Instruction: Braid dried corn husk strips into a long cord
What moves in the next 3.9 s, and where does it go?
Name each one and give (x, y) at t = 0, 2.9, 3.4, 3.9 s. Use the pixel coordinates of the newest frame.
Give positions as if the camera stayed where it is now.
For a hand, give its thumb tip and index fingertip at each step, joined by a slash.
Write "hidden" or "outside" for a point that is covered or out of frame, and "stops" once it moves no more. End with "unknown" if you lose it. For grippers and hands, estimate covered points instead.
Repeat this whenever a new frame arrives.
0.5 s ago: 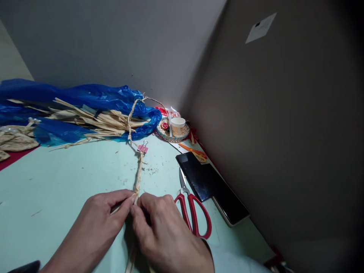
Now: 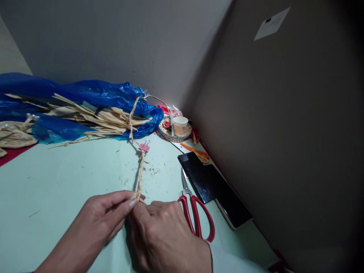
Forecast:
right hand: (140, 229)/(134, 219) (143, 207)/(134, 211) (142, 211)/(133, 213) (132, 191)/(138, 197)

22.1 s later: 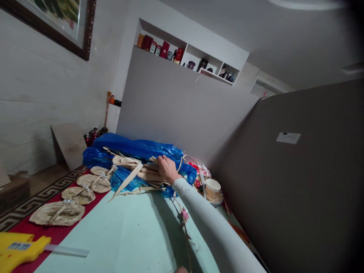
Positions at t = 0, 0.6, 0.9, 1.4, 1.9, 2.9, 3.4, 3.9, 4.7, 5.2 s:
braided corn husk cord: hidden hidden hidden (194, 247) (197, 233) (197, 241) (195, 244) (198, 239) (192, 218) (192, 217)
wide dried corn husk strip: hidden (129, 163) (183, 235) outside outside outside outside outside outside outside
right hand: (157, 168)/(158, 162) (136, 165)/(129, 166) (179, 212)/(175, 209) outside outside outside outside outside outside outside

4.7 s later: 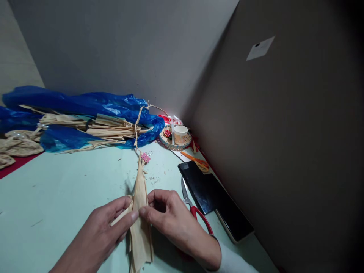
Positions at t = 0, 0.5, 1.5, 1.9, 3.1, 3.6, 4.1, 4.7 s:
braided corn husk cord: (138, 156) (138, 155) (141, 175) (141, 176) hidden (144, 177) stops
wide dried corn husk strip: (140, 216) (141, 216) (136, 230) (135, 228) (167, 228) (143, 216) stops
narrow dried corn husk piece: hidden hidden (164, 221) (246, 166) (212, 171) stops
left hand: (148, 220)/(137, 218) (147, 218)/(147, 210) (143, 216)/(145, 215) (145, 212)/(135, 223) unknown
right hand: (138, 213)/(148, 217) (134, 208)/(145, 215) (158, 200)/(162, 210) (241, 165)/(245, 176) (150, 201)/(155, 205) (141, 231)/(149, 232) (146, 224)/(151, 231) (142, 226)/(139, 231)

